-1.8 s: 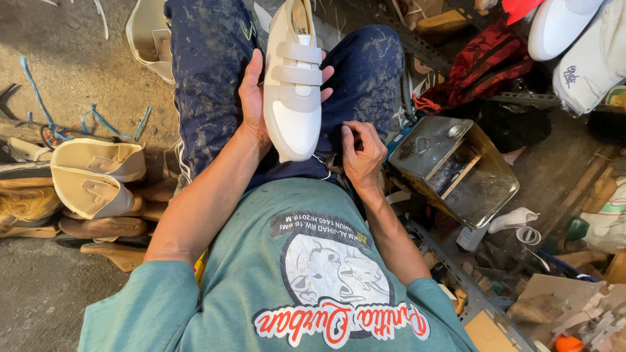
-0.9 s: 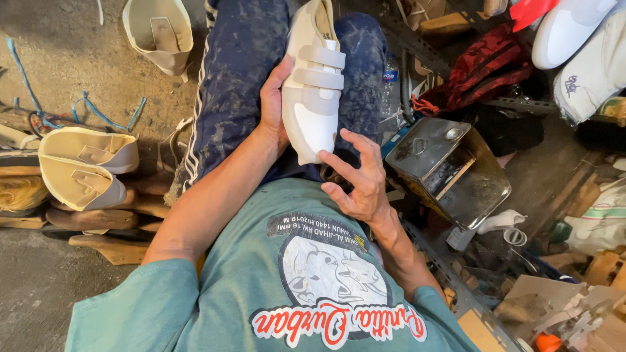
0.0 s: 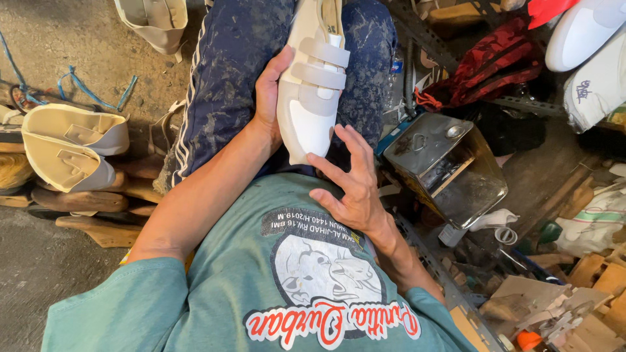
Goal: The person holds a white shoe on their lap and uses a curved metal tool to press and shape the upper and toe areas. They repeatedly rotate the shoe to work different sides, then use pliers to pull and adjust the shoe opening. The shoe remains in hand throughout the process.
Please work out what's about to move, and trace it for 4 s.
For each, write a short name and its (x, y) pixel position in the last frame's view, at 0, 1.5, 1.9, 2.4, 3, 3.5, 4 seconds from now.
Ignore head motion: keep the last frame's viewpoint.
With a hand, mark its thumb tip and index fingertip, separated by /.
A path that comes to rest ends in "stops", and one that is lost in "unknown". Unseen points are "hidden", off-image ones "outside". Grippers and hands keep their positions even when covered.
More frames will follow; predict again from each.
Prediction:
white shoe with velcro straps: (313, 80) (317, 78) (310, 75) (315, 79) (322, 93) (353, 129) (312, 85)
left hand: (291, 55)/(329, 59) (293, 59)/(325, 57) (286, 48)/(332, 48) (289, 50)/(332, 45) (294, 55)/(351, 54) (280, 119)/outside (296, 94)/(328, 84)
right hand: (318, 195)/(314, 163) (318, 193)/(310, 158) (380, 161)/(378, 159) (348, 149)/(345, 146) (351, 148)/(346, 144) (365, 147)/(382, 134) (349, 145)/(346, 143)

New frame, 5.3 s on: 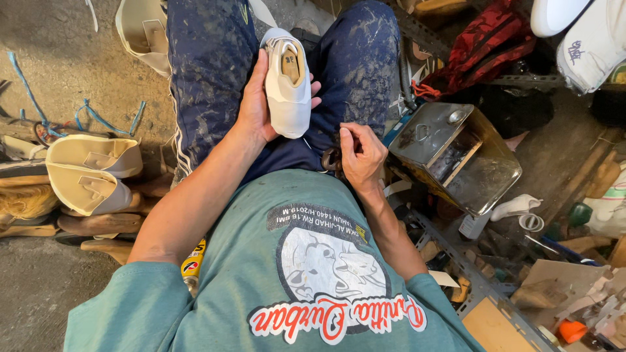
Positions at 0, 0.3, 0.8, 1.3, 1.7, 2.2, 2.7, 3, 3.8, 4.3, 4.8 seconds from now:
white shoe with velcro straps: (288, 83) (288, 83) (301, 70) (307, 67) (325, 68) (322, 70) (301, 85) (305, 86) (306, 90) (308, 85) (311, 67)
dark metal pincers: (335, 162) (335, 162) (353, 173) (388, 147) (392, 138) (392, 134) (402, 114) (399, 121) (399, 130) (395, 121) (390, 91)
left hand: (261, 59)/(304, 67) (262, 59)/(305, 67) (285, 97)/(316, 70) (317, 113)/(317, 40) (362, 60)/(348, 50) (360, 60)/(355, 44) (354, 105)/(353, 68) (352, 112)/(360, 72) (349, 114)/(369, 81) (343, 116)/(371, 74) (352, 89)/(367, 53)
right hand: (347, 134)/(344, 132) (347, 134)/(344, 132) (358, 185)/(366, 183) (369, 172)/(360, 160) (374, 162)/(364, 155) (376, 157)/(362, 155) (387, 142)/(384, 128) (388, 148)/(380, 149) (385, 161)/(381, 148) (383, 152)/(376, 145) (377, 123)/(371, 115)

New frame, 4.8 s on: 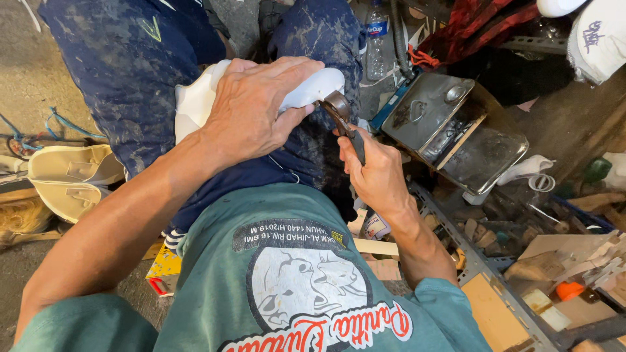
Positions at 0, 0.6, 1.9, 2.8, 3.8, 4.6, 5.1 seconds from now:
white shoe with velcro straps: (256, 98) (259, 99) (259, 110) (251, 106) (255, 114) stops
dark metal pincers: (348, 127) (345, 128) (350, 143) (336, 164) (332, 144) (338, 134) (338, 137)
left hand: (310, 116)/(322, 72) (310, 118)/(322, 75) (318, 104)/(310, 91) (303, 96)/(284, 59) (287, 131)/(293, 86) (288, 126)/(295, 93) (291, 132)/(296, 100)
right hand: (345, 147)/(339, 136) (342, 147)/(340, 134) (345, 169)/(366, 132) (324, 188)/(315, 165) (338, 167)/(338, 135) (344, 155)/(350, 142) (340, 155)/(349, 151)

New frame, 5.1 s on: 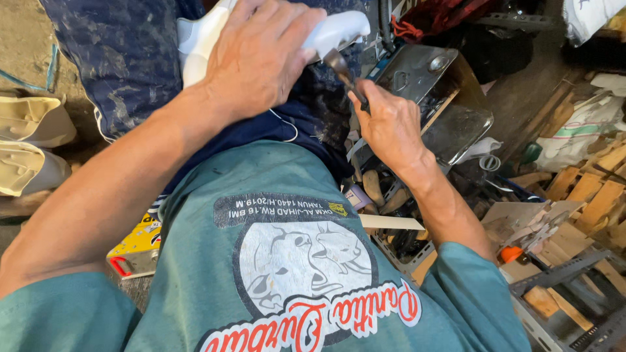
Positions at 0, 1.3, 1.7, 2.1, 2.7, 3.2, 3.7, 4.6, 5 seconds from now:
white shoe with velcro straps: (272, 41) (275, 42) (276, 41) (271, 50) (280, 52) (273, 49) (263, 47) (273, 40) (267, 46)
dark metal pincers: (351, 83) (365, 77) (353, 75) (345, 91) (367, 83) (352, 98) (333, 132) stops
cobbler's hammer with wooden handle: hidden hidden hidden hidden hidden hidden hidden (424, 78) (414, 65)
left hand: (311, 67)/(322, 25) (316, 58)/(325, 15) (316, 48)/(323, 17) (327, 60)/(329, 28) (330, 61)/(337, 32) (345, 66)/(339, 36) (352, 48)/(322, 37) (319, 53)/(319, 14) (296, 62)/(321, 20)
right hand: (352, 104)/(362, 99) (364, 98)/(374, 105) (352, 90)/(353, 82) (344, 108)/(356, 108) (364, 104)/(369, 104) (347, 113)/(350, 117) unknown

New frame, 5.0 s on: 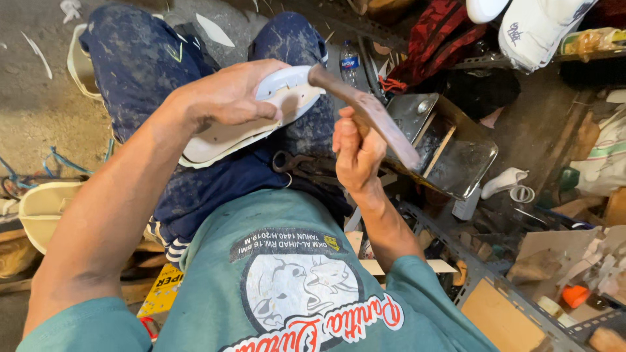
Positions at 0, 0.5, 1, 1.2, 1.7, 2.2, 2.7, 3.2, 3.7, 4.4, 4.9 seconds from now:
white shoe with velcro straps: (254, 115) (255, 117) (252, 118) (254, 116) (236, 108) (240, 112) (238, 114) (240, 111) stops
cobbler's hammer with wooden handle: (366, 113) (339, 110) (340, 112) (356, 104) (386, 122) (328, 136) (341, 122) (329, 143) (336, 137) (365, 115) (380, 113)
left hand: (277, 124)/(295, 91) (276, 121)/(293, 92) (287, 124)/(294, 89) (283, 122)/(295, 88) (291, 131)/(284, 85) (304, 124)/(278, 100) (305, 126)/(276, 103) (296, 126)/(274, 102) (303, 131)/(282, 104) stops
right hand: (348, 132)/(342, 129) (323, 129)/(324, 118) (316, 119)/(315, 117) (340, 121)/(340, 117) (372, 140)/(369, 125) (322, 148)/(323, 133) (334, 140)/(336, 130) (323, 156)/(324, 144) (331, 149)/(326, 129) (351, 130)/(359, 115) (360, 131)/(363, 129)

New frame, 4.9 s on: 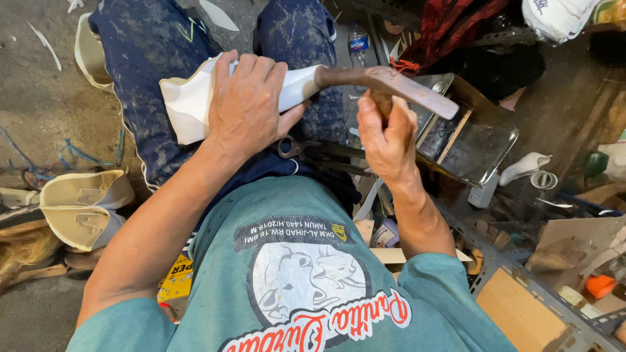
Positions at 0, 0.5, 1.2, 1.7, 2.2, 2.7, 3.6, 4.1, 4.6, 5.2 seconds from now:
white shoe with velcro straps: (241, 94) (242, 94) (243, 95) (267, 126) (254, 69) (250, 62) (245, 77) (246, 85) (249, 81) (249, 80)
cobbler's hammer with wooden handle: (385, 86) (377, 86) (370, 95) (426, 89) (384, 91) (371, 46) outside stops
left hand: (307, 112)/(281, 83) (307, 111)/(283, 77) (305, 115)/(282, 76) (280, 156)/(266, 109) (259, 94)/(228, 49) (265, 91)/(232, 49) (204, 69)/(246, 49) (194, 73)/(258, 63) (197, 70)/(261, 61) (201, 68)/(261, 61)
right hand: (364, 107)/(367, 106) (354, 107)/(353, 83) (353, 113)/(359, 101) (403, 107)/(397, 106) (369, 109)/(363, 108) (354, 71)/(357, 63) (304, 30)/outside (305, 36)/(311, 8) stops

